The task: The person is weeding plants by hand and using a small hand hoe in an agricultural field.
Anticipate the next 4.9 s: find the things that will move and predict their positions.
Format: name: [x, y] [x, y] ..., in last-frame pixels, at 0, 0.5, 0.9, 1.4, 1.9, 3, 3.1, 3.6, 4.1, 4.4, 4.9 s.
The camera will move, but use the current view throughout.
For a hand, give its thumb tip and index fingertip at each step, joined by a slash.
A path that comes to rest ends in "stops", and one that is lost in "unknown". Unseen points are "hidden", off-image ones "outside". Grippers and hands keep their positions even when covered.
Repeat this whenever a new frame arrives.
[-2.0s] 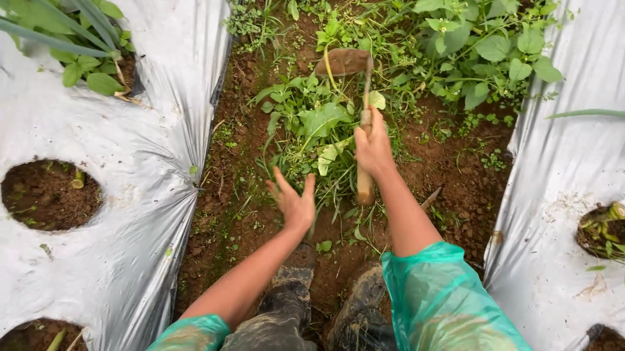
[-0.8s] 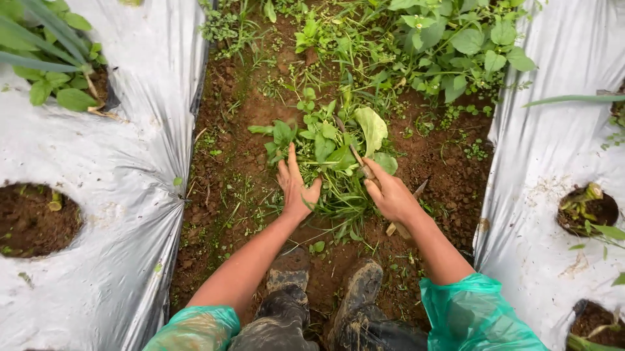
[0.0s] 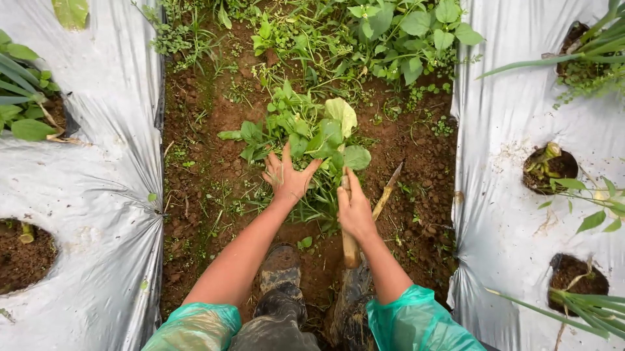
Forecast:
small hand hoe with wooden handle: [346, 187] [322, 213] [296, 215] [274, 200] [295, 216] [313, 225] [309, 221] [294, 227] [345, 195] [315, 209] [304, 229]
bunch of weeds with large leaves: [308, 141] [301, 149] [276, 151] [242, 142] [273, 142] [281, 144] [278, 142] [268, 148] [272, 146] [270, 147] [279, 156]
left hand: [322, 160]/[288, 143] [335, 166]/[285, 153] [298, 162]/[250, 168] [258, 142]/[222, 165] [281, 170]/[251, 156] [289, 175]/[262, 159] [287, 174]/[263, 161] [281, 175]/[248, 166] [283, 169]/[250, 166] [283, 168]/[255, 168] [305, 173]/[263, 171]
right hand: [343, 189]/[349, 174] [319, 219]/[331, 200] [292, 226]/[302, 201] [270, 217]/[277, 189] [291, 222]/[302, 197] [309, 228]/[321, 212] [300, 229]/[311, 213] [287, 234]/[297, 218] [340, 201]/[350, 187] [309, 215]/[319, 201] [296, 234]/[310, 219]

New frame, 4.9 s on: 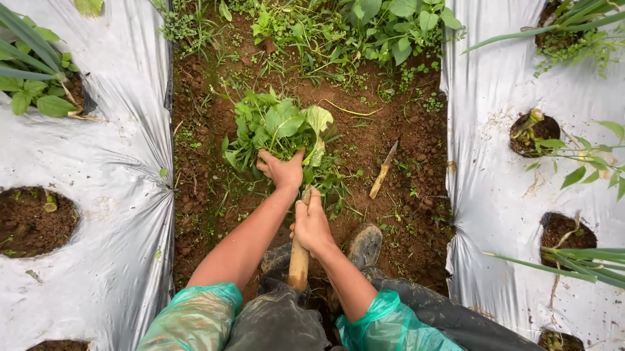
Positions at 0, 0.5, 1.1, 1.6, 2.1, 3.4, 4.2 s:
small hand hoe with wooden handle: [307, 198] [377, 188] [584, 295] outside outside outside outside
bunch of weeds with large leaves: [280, 135] [340, 79] [507, 85] outside outside outside outside
left hand: [306, 151]/[265, 152] [372, 103]/[314, 102] [603, 151]/[486, 112] outside outside outside outside/[621, 305]
right hand: [299, 201]/[312, 190] [375, 185]/[387, 164] [597, 309]/[589, 252] outside outside outside outside

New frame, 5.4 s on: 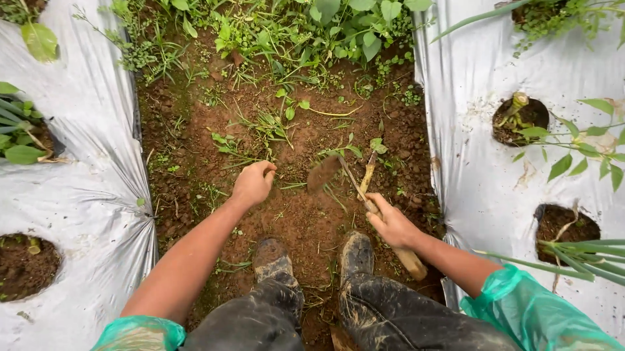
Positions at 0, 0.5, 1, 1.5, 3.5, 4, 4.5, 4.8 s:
small hand hoe with wooden handle: [367, 203] [309, 126] [297, 206] [274, 115] [366, 78] [358, 51] [369, 46] [364, 76]
left hand: [271, 176]/[276, 173] [248, 174]/[255, 172] [214, 173]/[219, 169] [221, 192]/[229, 185] unknown
right hand: [371, 216]/[365, 201] [305, 134]/[307, 121] [296, 218]/[294, 201] [269, 124]/[273, 110] [359, 69]/[356, 88] [355, 48]/[354, 54] [367, 45]/[364, 40] [357, 72]/[360, 90]

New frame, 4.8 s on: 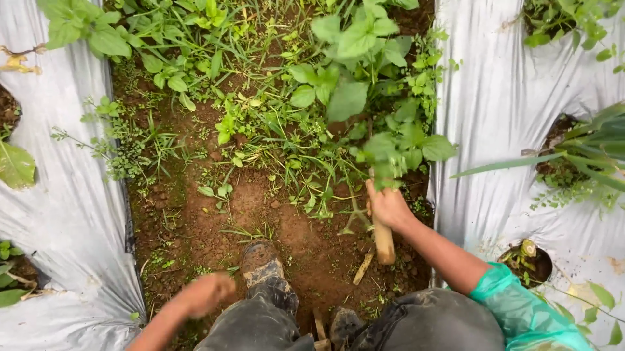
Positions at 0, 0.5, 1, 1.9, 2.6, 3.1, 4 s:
small hand hoe with wooden handle: [375, 187] [366, 205] [378, 181] [315, 199] [322, 196] [313, 185] [294, 167]
left hand: [221, 290]/[232, 299] [284, 153]/[286, 145] [295, 148]/[299, 143] [234, 190]/[239, 162] [236, 190]/[239, 160] [233, 170]/[239, 155] [209, 119]/[211, 108]
right hand: [368, 183]/[369, 200] [358, 196]/[360, 197] [377, 172]/[382, 161] [311, 200]/[317, 194] [318, 194]/[323, 189] [310, 184]/[315, 178] [292, 162]/[304, 156]

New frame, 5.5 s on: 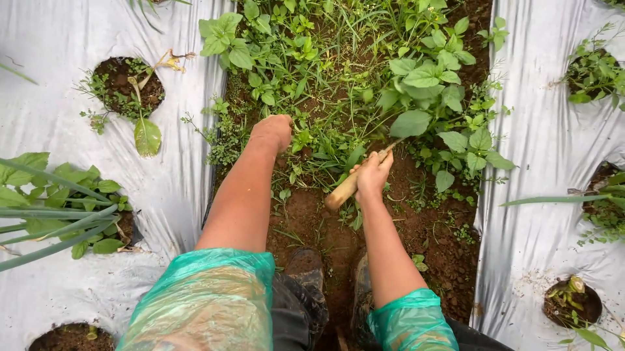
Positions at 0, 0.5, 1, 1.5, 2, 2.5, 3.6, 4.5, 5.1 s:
small hand hoe with wooden handle: [379, 158] [374, 155] [361, 155] [346, 164] [345, 166] [332, 173] [345, 169] [362, 172] [353, 186]
small pile of cut grassy weeds: [330, 156] [330, 156] [330, 156] [330, 156] [330, 156] [306, 153] [307, 156] [321, 167] [322, 173]
left hand: [287, 131]/[291, 125] [287, 132]/[294, 129] [285, 128]/[291, 129] [283, 118]/[288, 117] [283, 117]/[286, 116] [279, 117]/[281, 117] [281, 116]/[284, 116] [293, 117]/[296, 115] [301, 127]/[304, 126]
right hand: [373, 156]/[382, 152] [366, 156]/[377, 149] [354, 160]/[364, 150] [342, 168]/[349, 155] [343, 170]/[349, 158] [331, 177]/[334, 161] [347, 177]/[346, 159] [361, 179]/[364, 163] [348, 197]/[350, 176]

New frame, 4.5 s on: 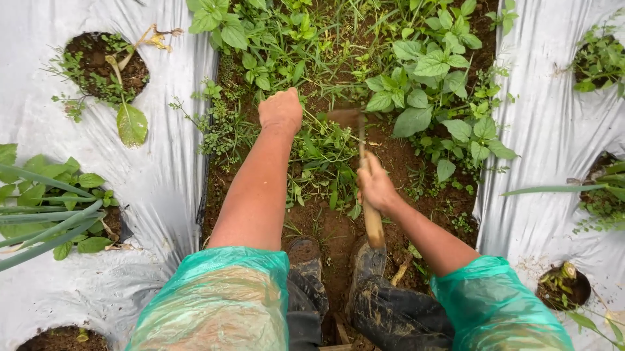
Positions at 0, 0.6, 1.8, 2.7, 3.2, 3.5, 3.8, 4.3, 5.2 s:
small hand hoe with wooden handle: [363, 164] [353, 178] [397, 181] [372, 188] [356, 174] [377, 130] [341, 161] [343, 164] [374, 125]
small pile of cut grassy weeds: [320, 158] [322, 164] [335, 174] [334, 158] [319, 154] stops
left hand: [289, 104]/[292, 101] [298, 115]/[301, 113] [309, 164]/[312, 154] [301, 153]/[304, 150] [290, 147]/[290, 134] [291, 143]/[287, 126] [291, 147]/[288, 146] [286, 145]/[282, 147] [298, 138]/[299, 142]
right hand: [363, 171]/[365, 154] [349, 190]/[350, 167] [395, 185]/[396, 168] [374, 195]/[371, 179] [360, 179]/[357, 163] [373, 137]/[377, 123] [342, 167]/[341, 150] [344, 168]/[340, 152] [370, 132]/[374, 115]

